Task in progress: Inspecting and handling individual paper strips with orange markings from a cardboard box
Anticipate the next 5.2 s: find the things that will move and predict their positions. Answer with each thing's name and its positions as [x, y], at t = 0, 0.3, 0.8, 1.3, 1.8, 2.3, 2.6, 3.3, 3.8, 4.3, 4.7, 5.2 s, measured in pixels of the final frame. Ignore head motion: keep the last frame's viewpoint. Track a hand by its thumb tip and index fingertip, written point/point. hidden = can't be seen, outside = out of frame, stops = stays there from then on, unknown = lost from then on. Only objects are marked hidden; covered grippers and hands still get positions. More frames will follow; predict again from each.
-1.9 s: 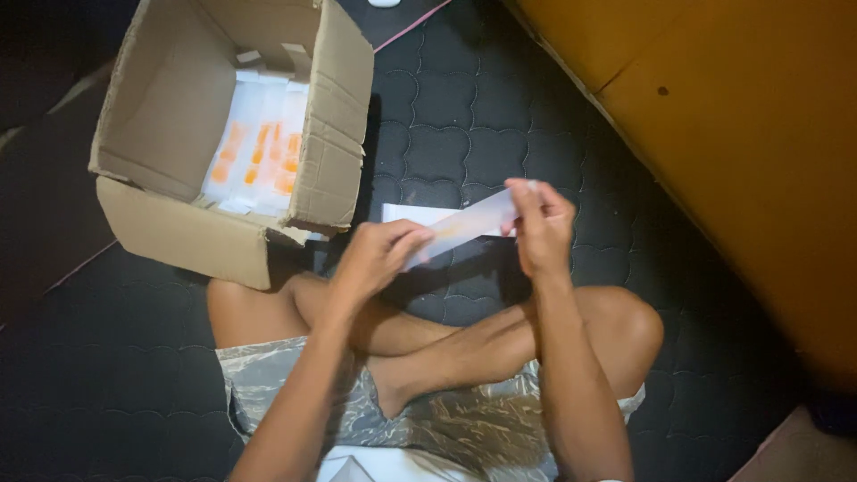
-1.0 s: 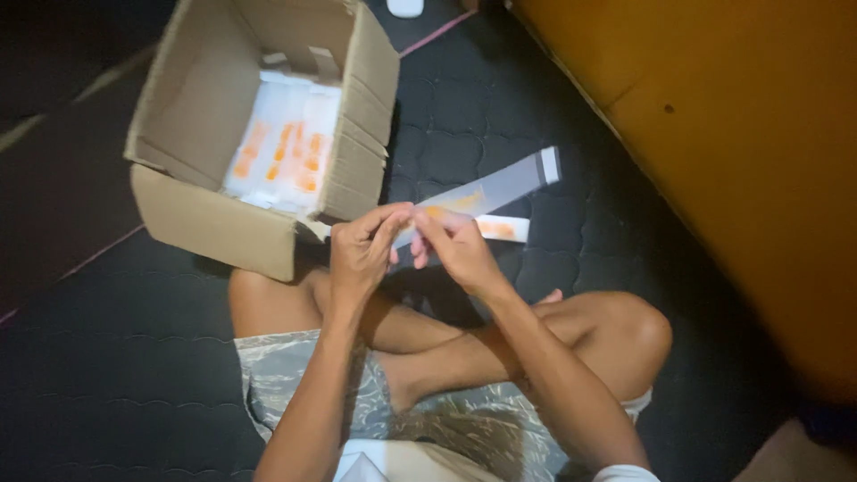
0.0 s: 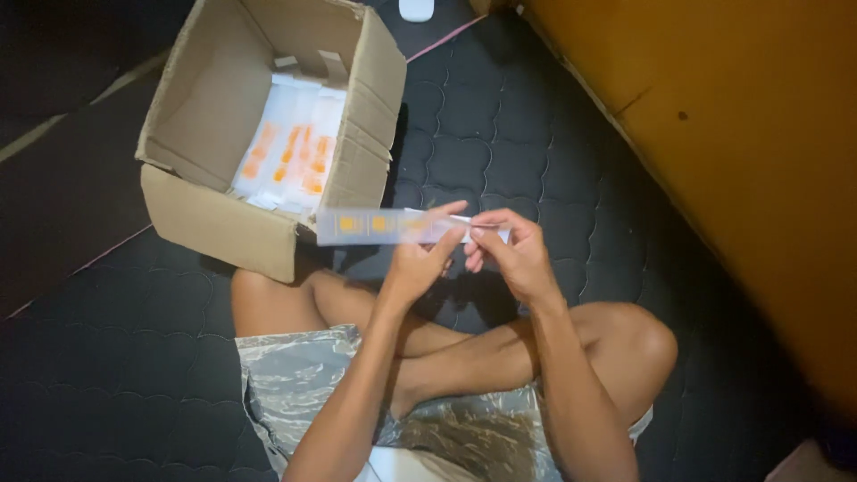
translucent strip with orange markings: [412, 226] [420, 228] [436, 222] [460, 209] [452, 221] [445, 264] [437, 275] [470, 248] [448, 249] [471, 241] [455, 229] [455, 245]
left hand: [466, 232]/[468, 206] [421, 216]/[431, 243] [366, 218]/[378, 201] [382, 213]/[396, 200] [378, 220]/[385, 202] [406, 212]/[424, 210] [431, 204]/[434, 208] [454, 248]/[461, 243] [426, 244]/[433, 241] [435, 282]/[434, 268] [409, 218]/[415, 204] [449, 226]/[450, 216]
right hand: [474, 229]/[472, 220] [477, 225]/[475, 214] [492, 216]/[488, 207] [463, 244]/[461, 226] [490, 213]/[480, 207] [481, 223]/[476, 199] [435, 243]/[433, 246] [520, 195]/[517, 190] [444, 237]/[446, 257] [526, 194]/[520, 193] [499, 231]/[508, 195] [457, 235]/[454, 233]

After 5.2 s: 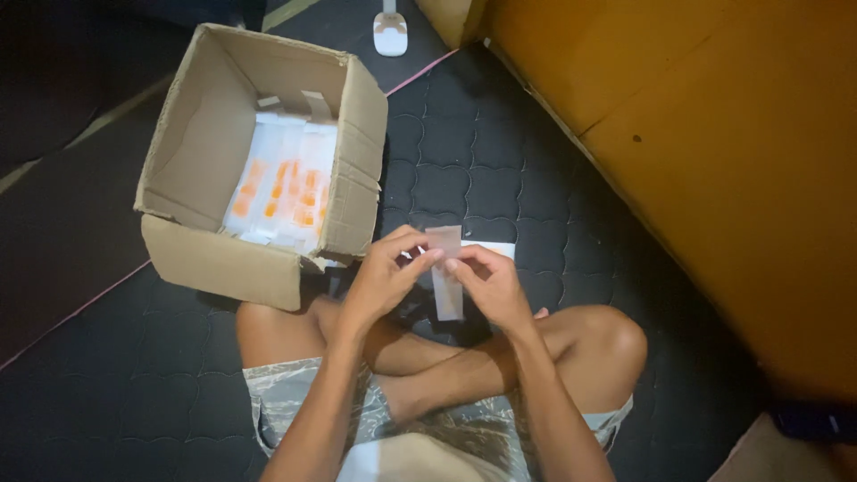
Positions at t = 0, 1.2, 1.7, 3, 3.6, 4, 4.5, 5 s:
translucent strip with orange markings: [446, 272] [455, 273] [459, 255] [464, 244] [457, 253] stops
left hand: [440, 256]/[440, 247] [454, 257]/[456, 258] [457, 271]/[450, 267] [446, 296]/[441, 281] [410, 250]/[405, 246] [416, 254]/[403, 233] [418, 253]/[430, 224] [418, 250]/[423, 248]
right hand: [446, 262]/[443, 260] [468, 264]/[467, 242] [468, 252]/[456, 244] [472, 252]/[467, 243] [505, 251]/[500, 240] [486, 250]/[483, 246] [480, 271]/[483, 235] [482, 272]/[476, 245]

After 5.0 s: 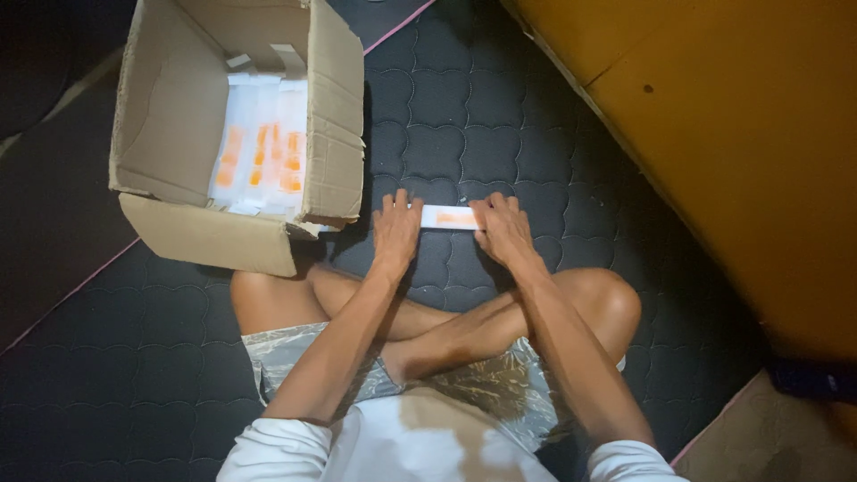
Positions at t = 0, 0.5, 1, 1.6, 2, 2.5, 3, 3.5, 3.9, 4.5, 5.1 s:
translucent strip with orange markings: [449, 217] [431, 221] stops
translucent strip with orange markings: hidden hidden hidden hidden hidden [292, 143] [413, 205] [452, 223] [452, 245] [469, 225] [467, 215]
open cardboard box: [241, 135] [241, 135] [245, 150] [257, 146] [265, 145] [239, 142] stops
left hand: [411, 214]/[416, 212] [359, 169]/[320, 123] [358, 226]/[341, 197] [339, 185]/[317, 182] [324, 194]/[321, 190] [285, 155]/[293, 150] [355, 206]/[363, 213] [382, 237]/[391, 234] [441, 229]/[446, 229] [403, 239]/[405, 234] [397, 225]/[403, 226]
right hand: [477, 235]/[471, 208] [434, 209]/[439, 168] [331, 183]/[356, 135] [353, 223]/[370, 176] [354, 223]/[374, 176] [323, 195]/[350, 154] [411, 216]/[400, 180] [499, 215]/[490, 206] [487, 233]/[480, 232] [540, 209]/[529, 200] [510, 209]/[494, 219]

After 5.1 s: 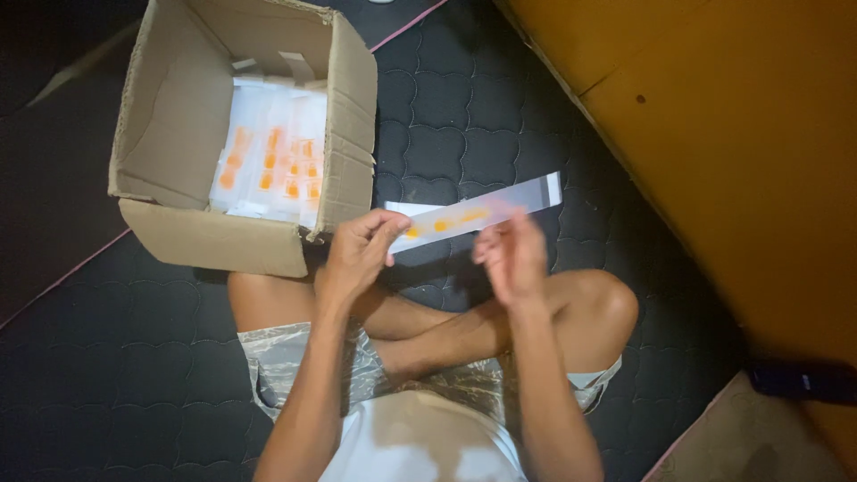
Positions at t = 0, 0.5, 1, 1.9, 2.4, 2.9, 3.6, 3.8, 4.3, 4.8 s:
translucent strip with orange markings: [473, 214] [469, 223] [474, 217] [436, 215] [410, 215] [416, 253] [440, 233] [449, 231] [460, 231] [472, 233]
left hand: [403, 221]/[409, 223] [391, 231]/[400, 233] [378, 216]/[394, 217] [386, 179]/[394, 213] [382, 161]/[401, 164] [433, 222]/[431, 236] [428, 245]/[431, 242] [415, 245]/[420, 243] [425, 246]/[429, 246] [443, 254]/[443, 227]
right hand: [514, 209]/[498, 219] [475, 214]/[463, 205] [520, 221]/[517, 221] [470, 255]/[476, 243] [439, 265]/[445, 244] [434, 211]/[428, 205] [488, 198]/[484, 194] [514, 195]/[513, 191] [497, 199]/[486, 194] [489, 197]/[488, 193]

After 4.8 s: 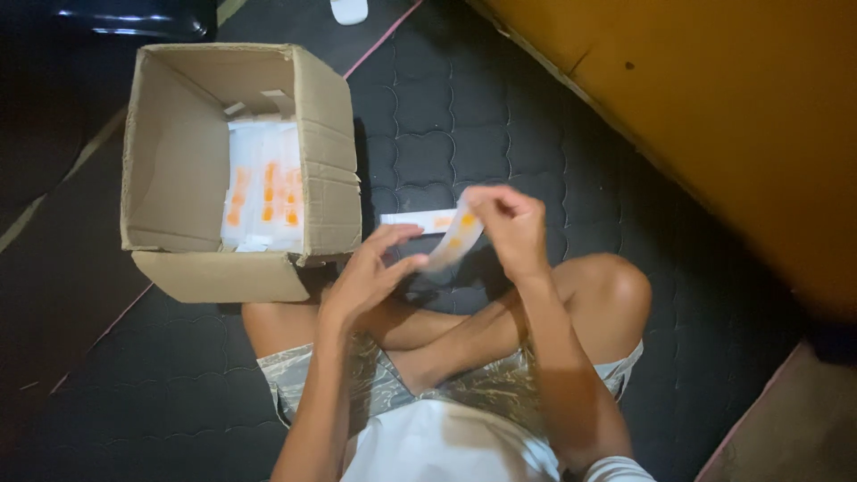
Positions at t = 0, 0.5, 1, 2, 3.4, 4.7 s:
translucent strip with orange markings: [458, 234] [424, 250] [423, 239] [448, 226] [452, 227] [405, 223]
left hand: [427, 259]/[427, 232] [410, 226]/[412, 217] [411, 220]/[414, 214] [396, 246]/[404, 242] [425, 273]/[431, 266] [314, 211]/[351, 198]
right hand: [469, 196]/[467, 192] [437, 218]/[430, 210] [430, 216]/[427, 212] [505, 180]/[495, 175] [475, 187]/[445, 182] [467, 237]/[466, 221]

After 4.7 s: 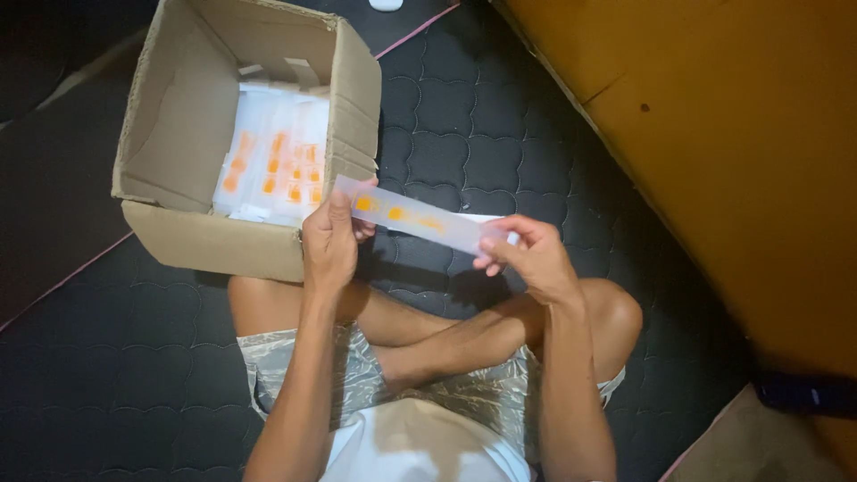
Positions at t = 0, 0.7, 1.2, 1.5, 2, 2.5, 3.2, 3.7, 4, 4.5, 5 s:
translucent strip with orange markings: [423, 220] [421, 234] [460, 220] [496, 227] [456, 228] [475, 229] [462, 236] [451, 263] [481, 229] [477, 222] [468, 229]
left hand: [337, 193]/[373, 186] [394, 221]/[408, 213] [383, 219]/[396, 209] [413, 232]/[423, 220] [380, 235]/[388, 222] [408, 253]/[413, 239] [448, 237]/[452, 237] [456, 254]/[462, 256] [422, 254]/[433, 253] [421, 257]/[431, 255] [436, 251]/[439, 219]
right hand: [481, 244]/[480, 227] [484, 241]/[482, 227] [512, 226]/[511, 200] [446, 226]/[437, 215] [513, 215]/[511, 201] [522, 217]/[553, 181] [466, 251]/[488, 202] [490, 210]/[485, 206] [533, 198]/[527, 198] [502, 211]/[491, 220] [481, 221]/[480, 239]

